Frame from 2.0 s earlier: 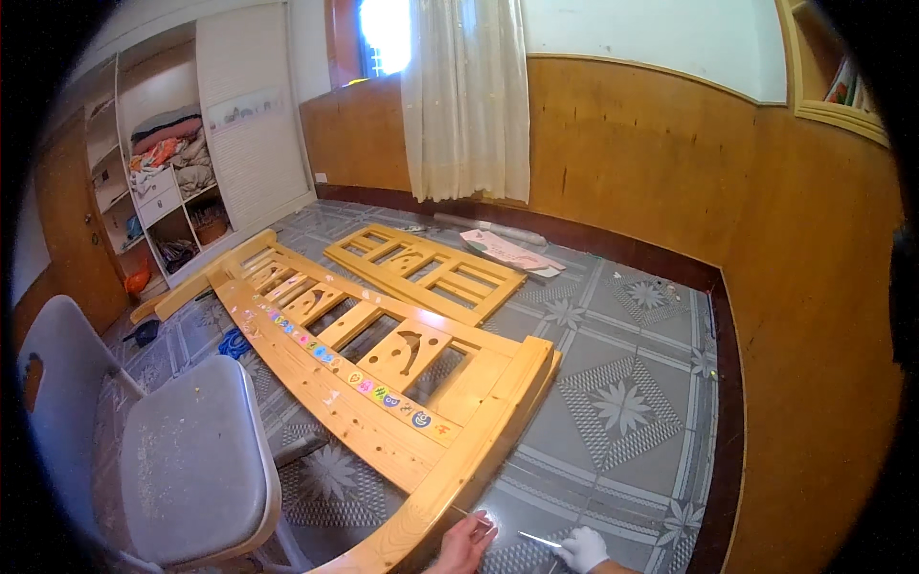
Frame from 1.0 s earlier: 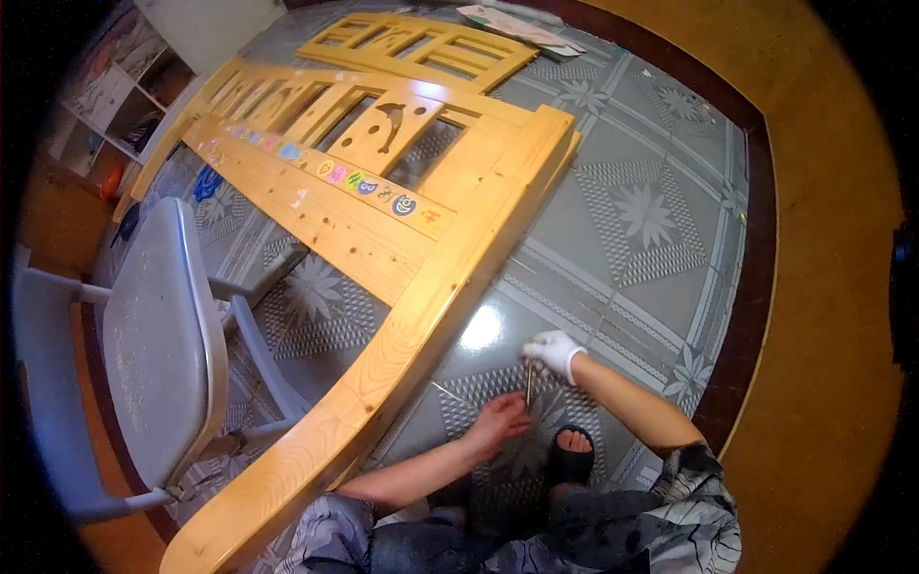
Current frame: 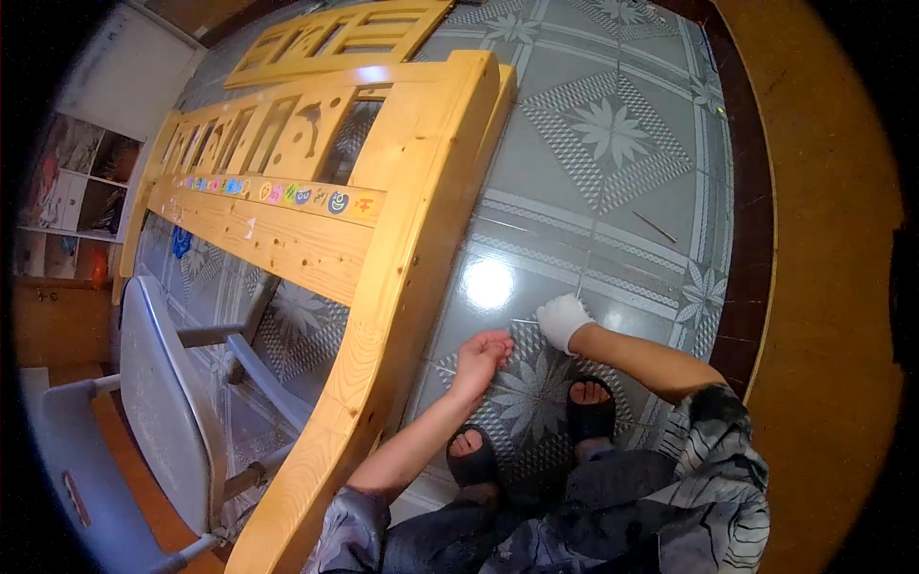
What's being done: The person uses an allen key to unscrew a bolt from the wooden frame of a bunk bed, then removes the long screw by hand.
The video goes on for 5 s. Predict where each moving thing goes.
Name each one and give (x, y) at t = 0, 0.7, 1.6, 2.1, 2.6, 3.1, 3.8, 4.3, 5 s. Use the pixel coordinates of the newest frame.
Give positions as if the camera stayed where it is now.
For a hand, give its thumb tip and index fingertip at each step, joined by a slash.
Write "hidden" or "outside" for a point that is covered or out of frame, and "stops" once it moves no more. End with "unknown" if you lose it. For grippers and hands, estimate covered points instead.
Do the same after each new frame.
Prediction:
silver L-shaped allen key: (526, 320) (445, 269) (447, 270) (457, 276) (454, 276) (468, 282) (444, 308) (411, 312) (425, 320)
left hand: (501, 342)/(506, 334) (444, 265)/(455, 257) (442, 264)/(449, 258) (439, 264)/(447, 258) (440, 263)/(448, 255) (452, 273)/(464, 268) (428, 322)/(444, 331) (387, 327)/(414, 342) (406, 332)/(429, 345)
right hand: (551, 325)/(553, 323) (469, 276)/(471, 291) (467, 273)/(468, 293) (469, 269)/(465, 282) (465, 276)/(467, 289) (482, 288)/(482, 302) (439, 262)/(439, 284) (426, 268)/(421, 283) (427, 264)/(426, 288)

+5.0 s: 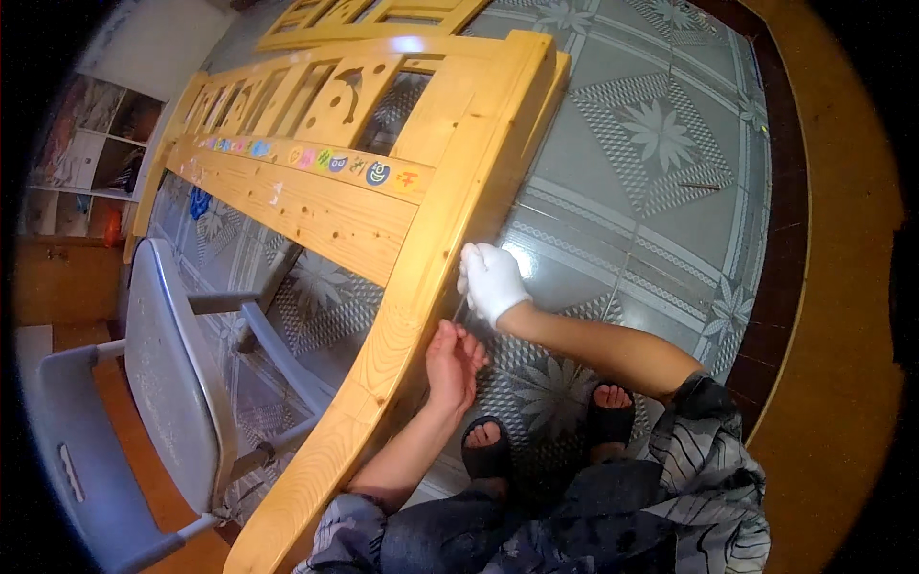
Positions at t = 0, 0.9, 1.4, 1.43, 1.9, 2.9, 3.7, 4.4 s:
silver L-shaped allen key: (461, 307) (487, 260) (449, 262) (449, 271) (475, 273) (479, 284) (474, 283) (487, 244)
left hand: (440, 318)/(463, 333) (508, 248)/(532, 248) (517, 267)/(535, 268) (519, 270)/(537, 271) (569, 427)/(565, 421) (439, 304)/(388, 249) (407, 355)/(377, 266) (404, 354)/(372, 269)
right hand: (469, 248)/(465, 273) (490, 238)/(487, 247) (470, 265)/(462, 255) (471, 270)/(462, 259) (475, 320)/(452, 303) (474, 283)/(470, 286) (464, 329)/(468, 320) (492, 196)/(484, 210)

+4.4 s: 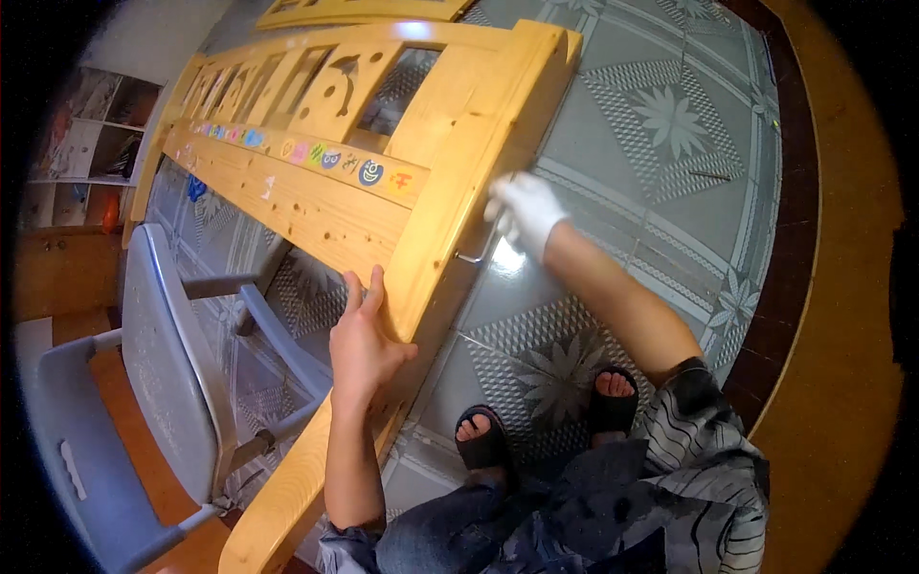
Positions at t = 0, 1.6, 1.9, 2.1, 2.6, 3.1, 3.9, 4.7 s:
silver L-shaped allen key: (488, 241) (482, 266) (507, 235) (479, 228) (480, 260) (481, 279) (486, 270) (502, 233)
right hand: (495, 192)/(486, 206) (474, 309)/(468, 285) (535, 219)/(515, 213) (503, 226)/(480, 201) (488, 280)/(486, 248) (483, 328)/(463, 309) (497, 317)/(484, 299) (507, 197)/(501, 203)

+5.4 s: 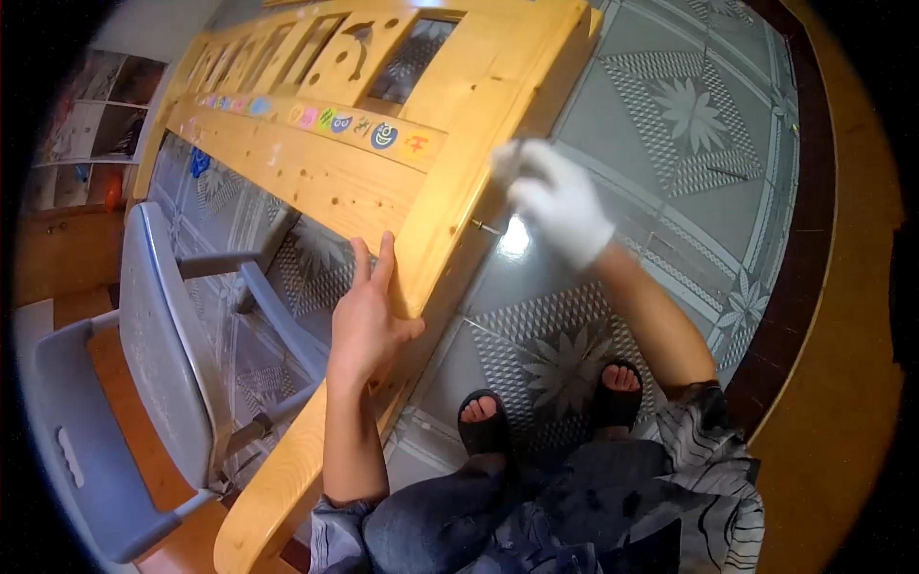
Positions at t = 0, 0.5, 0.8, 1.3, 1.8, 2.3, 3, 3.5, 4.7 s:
silver L-shaped allen key: (510, 201) (524, 190) (517, 217) (520, 216) (521, 211) (504, 214) (468, 280) hidden hidden
left hand: (413, 328)/(383, 237) (414, 325)/(386, 232) (415, 325)/(386, 234) (416, 324)/(387, 234) (417, 326)/(388, 232) (416, 327)/(386, 237) (416, 325)/(388, 234) (414, 325)/(385, 237) (494, 258)/(492, 230)
right hand: (510, 196)/(503, 172) (526, 207)/(519, 163) (514, 293)/(494, 268) (522, 305)/(497, 276) (532, 280)/(507, 238) (530, 259)/(500, 216) (530, 255)/(495, 213) (519, 231)/(512, 215) (495, 218)/(505, 234)

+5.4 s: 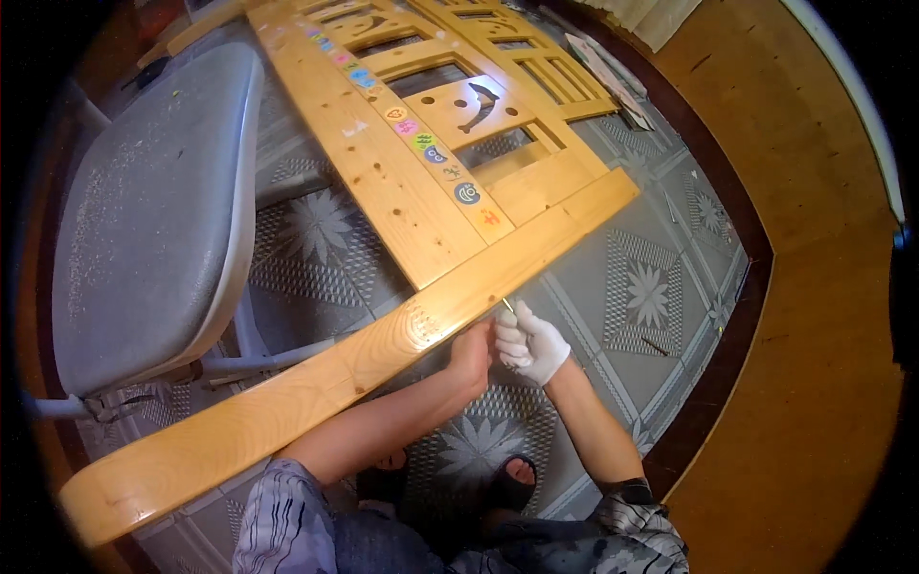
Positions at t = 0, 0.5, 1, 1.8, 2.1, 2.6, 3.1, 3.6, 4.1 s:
long brass-colored bolt: (507, 304) (506, 306) (504, 303) (547, 382) (628, 382) (630, 364) (633, 353) hidden hidden
left hand: (490, 317)/(505, 316) (497, 313)/(515, 315) (499, 312)/(505, 320) (549, 408)/(544, 413) (511, 429)/(509, 433) (473, 458)/(476, 460) (521, 447)/(523, 444) (395, 384)/(374, 315) (369, 390)/(347, 331)
right hand: (520, 302)/(509, 327) (510, 309)/(514, 319) (513, 307)/(508, 323) (571, 401)/(568, 405) (614, 389)/(607, 392) (639, 379)/(640, 377) (636, 363)/(637, 358) (630, 291)/(627, 291) (616, 194)/(604, 201)

